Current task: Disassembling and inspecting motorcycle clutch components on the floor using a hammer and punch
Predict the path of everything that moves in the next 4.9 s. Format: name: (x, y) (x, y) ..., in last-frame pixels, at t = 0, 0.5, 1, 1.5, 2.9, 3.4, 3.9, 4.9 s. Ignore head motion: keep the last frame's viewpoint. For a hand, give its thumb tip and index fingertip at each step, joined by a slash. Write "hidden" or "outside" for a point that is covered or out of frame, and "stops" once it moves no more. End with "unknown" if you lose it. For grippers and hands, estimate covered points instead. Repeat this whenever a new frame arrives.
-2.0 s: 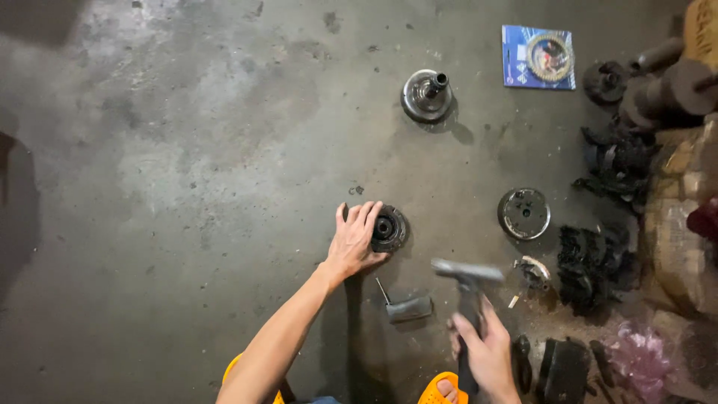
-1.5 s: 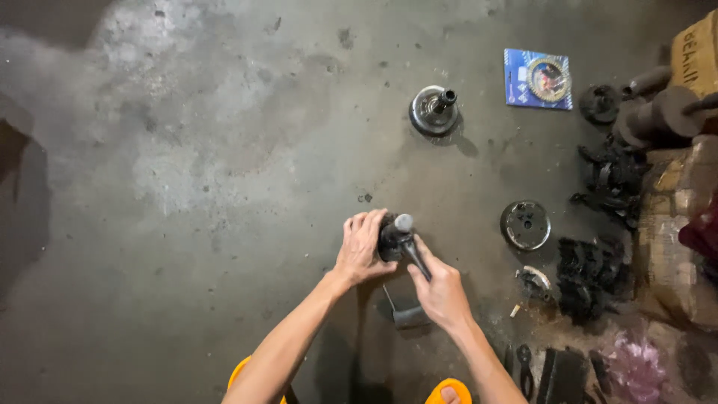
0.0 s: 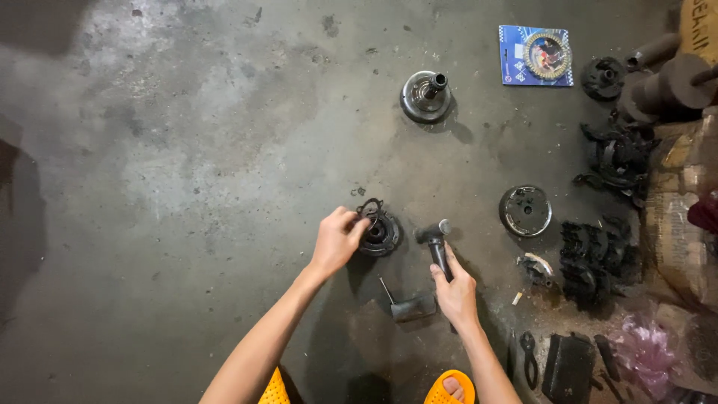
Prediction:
metal hammer: (439, 252) (436, 252) (435, 242) (415, 238) (442, 257) (409, 250) (437, 249) (445, 239)
thin ring plate with tabs: (369, 210) (354, 188) stops
left hand: (368, 223)/(359, 226) (343, 200)/(336, 201) (390, 263)/(381, 207) (393, 261)/(381, 204) (379, 254)/(366, 204) (390, 261)/(378, 208) (379, 270)/(384, 211) (395, 261)/(378, 209)
right hand: (433, 270)/(441, 246) (430, 270)/(440, 247) (433, 264)/(440, 236) (416, 258)/(420, 228) (438, 276)/(446, 251) (411, 267)/(414, 242) (435, 271)/(440, 243) (440, 259)/(448, 232)

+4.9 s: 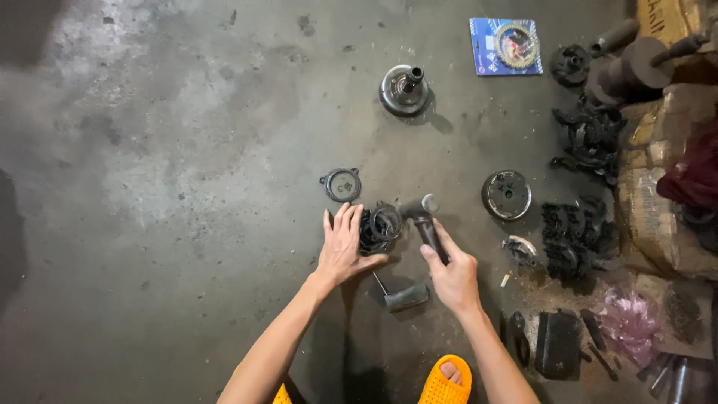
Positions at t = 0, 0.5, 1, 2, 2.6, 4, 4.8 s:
metal hammer: (427, 230) (434, 248) (433, 253) (402, 242) (401, 233) (420, 241) (455, 216)
round black clutch hub: (376, 230) (373, 232) (373, 232) (374, 234) (382, 229) (382, 225) (391, 228)
thin ring plate with tabs: (384, 220) (387, 218) (340, 179) stops
left hand: (382, 256)/(361, 206) (383, 214)/(376, 213) (316, 179)/(319, 178) (381, 256)/(363, 198) (384, 254)/(369, 195) (386, 250)/(368, 204) (350, 256)/(344, 226)
right hand: (424, 250)/(430, 224) (430, 268)/(437, 245) (431, 267)/(438, 245) (400, 259)/(403, 227) (403, 254)/(405, 226) (417, 262)/(426, 237) (405, 236)/(412, 233)

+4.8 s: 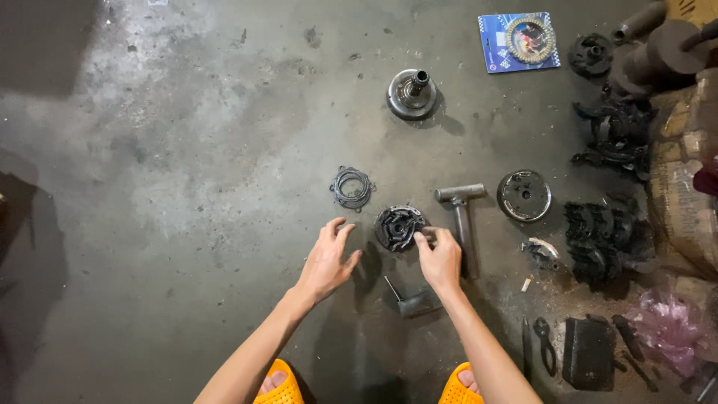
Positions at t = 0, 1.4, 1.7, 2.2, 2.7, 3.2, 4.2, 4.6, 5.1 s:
round black clutch hub: (399, 228) (392, 229) (398, 230) (394, 225) (391, 231) (392, 230) (393, 234) (398, 235) (382, 233)
left hand: (359, 256)/(352, 227) (367, 239)/(381, 232) (371, 236)/(393, 225) (420, 246)/(386, 212) (412, 236)/(381, 225) (421, 244)/(386, 216) (398, 213)/(385, 236) (395, 212)/(392, 240) (403, 253)/(373, 220)
right hand: (417, 236)/(424, 234) (420, 220)/(424, 212) (429, 221)/(430, 218) (438, 234)/(440, 233) (405, 250)/(409, 236) (406, 249)/(415, 229) (415, 244)/(421, 223) (405, 255)/(416, 235) (435, 239)/(441, 235)

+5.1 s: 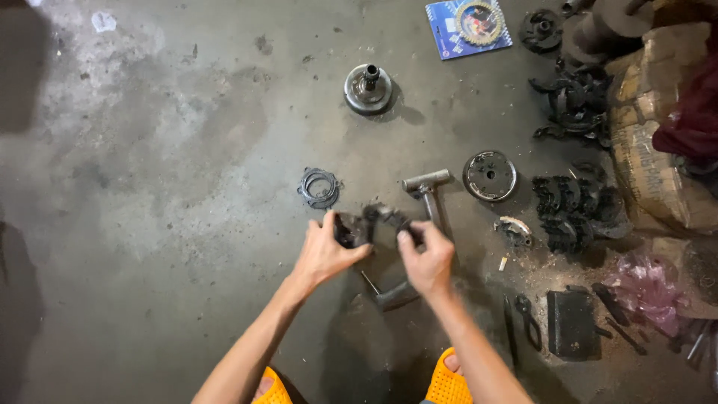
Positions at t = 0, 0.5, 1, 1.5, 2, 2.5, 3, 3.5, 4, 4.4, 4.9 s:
round black clutch hub: (350, 230) (320, 232) (308, 244) (323, 248) (300, 241) (306, 238) (314, 239) (297, 240) stops
punch with thick metal handle: (397, 295) (397, 295) (397, 295) (397, 295) (405, 299) (419, 303) stops
curved black clutch shoe: (397, 221) (407, 185) (390, 138) (390, 138) (390, 138) (390, 138) (398, 127) (387, 153) (378, 210) (370, 221) (362, 210)
curved black clutch shoe: (376, 213) (395, 202) (368, 140) (368, 140) (368, 140) (368, 140) (375, 140) (368, 162) (362, 162) stops
curved black clutch shoe: (408, 232) (406, 196) (380, 157) (380, 157) (380, 157) (380, 157) (386, 157) (378, 177) (367, 178) stops
left hand: (370, 248)/(340, 217) (332, 236)/(313, 211) (279, 228)/(312, 229) (302, 224)/(335, 251) (272, 229)/(260, 246) (306, 244)/(299, 233) (322, 237)/(315, 225) (354, 184)/(347, 177) (359, 201)/(353, 203) (353, 216)/(348, 216) (350, 209)/(349, 195)
right hand: (400, 230)/(406, 226) (414, 183)/(419, 182) (362, 195)/(366, 183) (334, 244)/(338, 230) (402, 313)/(403, 295) (393, 247)/(397, 242) (390, 136)/(401, 129) (383, 161)/(385, 149) (385, 198)/(394, 192) (385, 231)/(391, 223) (518, 313)/(521, 313)

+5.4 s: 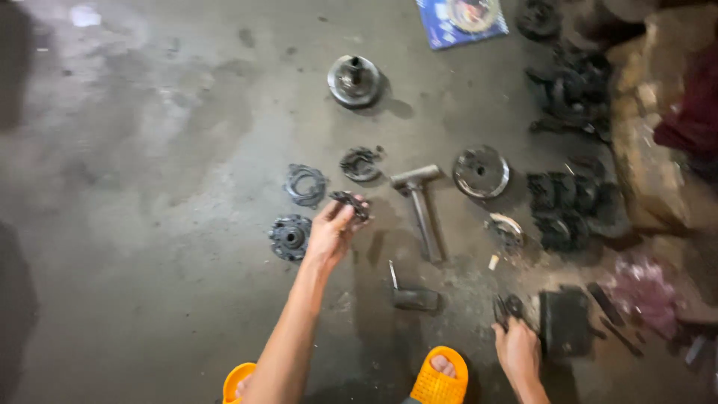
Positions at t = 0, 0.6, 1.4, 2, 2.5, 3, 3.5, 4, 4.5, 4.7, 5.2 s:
curved black clutch shoe: (350, 204) (354, 205) (349, 220) (350, 228) stops
curved black clutch shoe: (356, 157) (356, 157) (356, 157) (361, 162) (355, 176) (336, 180) (348, 197) (340, 197) (338, 193) (341, 193) (340, 201)
curved black clutch shoe: (360, 174) (360, 174) (360, 174) (363, 177) (370, 198) (375, 191) (360, 188) (369, 190) (369, 190) (369, 190) (363, 189)
thin metal pick rod: (499, 309) (383, 226) (435, 208) (376, 201) (383, 219) (379, 225) (376, 231) (372, 215) (385, 194) (388, 203) (365, 177)
left hand: (349, 210)/(354, 198) (357, 210)/(357, 190) (353, 231)/(343, 224) (349, 163)/(346, 163) (359, 185)/(355, 189) (343, 191)/(336, 185) (354, 202)/(352, 195) (344, 207)/(339, 203) (340, 196)/(340, 190) (342, 197)/(343, 190) (342, 203)/(334, 202)
right hand: (500, 330)/(508, 333) (399, 235)/(392, 229) (383, 207)/(391, 204) (384, 215)/(380, 211) (376, 186)/(377, 194) (361, 202)/(372, 191) (366, 185)/(364, 186) (375, 211)/(378, 210) (396, 208)/(387, 198) (396, 214)/(391, 204) (360, 198)/(375, 190)

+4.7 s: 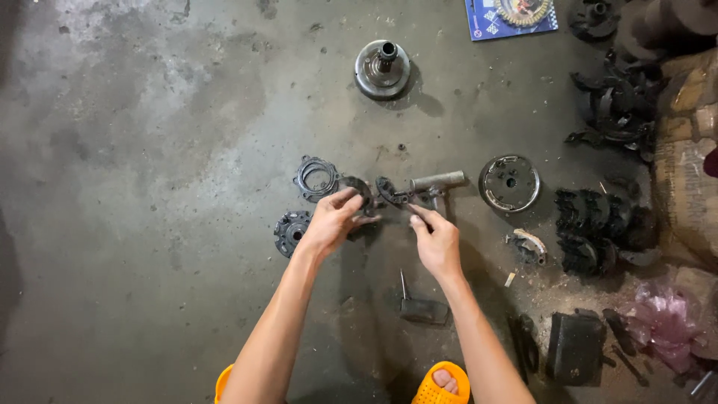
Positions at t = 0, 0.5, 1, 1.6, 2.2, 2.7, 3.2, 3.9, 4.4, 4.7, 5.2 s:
round black clutch hub: (295, 233) (295, 233) (295, 233) (295, 233) (295, 233) (295, 233) (295, 233) (295, 233) (295, 233) (303, 226) (312, 224)
curved black clutch shoe: (363, 229) (363, 229) (363, 229) (363, 229) (363, 229) (358, 220) (352, 199) (518, 141) (704, 90) (598, 98) (598, 98)
curved black clutch shoe: (358, 192) (356, 200) (363, 196) (365, 195) (357, 185) (364, 193) (353, 191) (523, 135) (706, 84) (599, 93) (599, 93)
curved black clutch shoe: (389, 191) (381, 187) (387, 209) (381, 204) (365, 190) (371, 196) (354, 196) (527, 140) (707, 94) (601, 105) (601, 105)
thin metal pick rod: (408, 208) (384, 175) (393, 206) (404, 245) (416, 259) hidden hidden (435, 270) stops
left hand: (360, 197)/(360, 188) (357, 202)/(349, 200) (377, 193)/(378, 193) (386, 210)/(374, 191) (360, 196)/(347, 186) (352, 203)/(346, 185) (295, 203)/(296, 189) (294, 260)/(297, 238) (286, 253)/(288, 237) (283, 245)/(272, 233) (298, 245)/(290, 240)
right hand: (415, 220)/(411, 209) (376, 196)/(393, 189) (383, 227)/(393, 205) (399, 192)/(397, 200) (410, 267)/(420, 248) (360, 233)/(357, 214) (362, 203)/(355, 189) (516, 158)/(522, 155) (681, 81)/(710, 81) (413, 197)/(418, 199) (324, 242)/(329, 238)

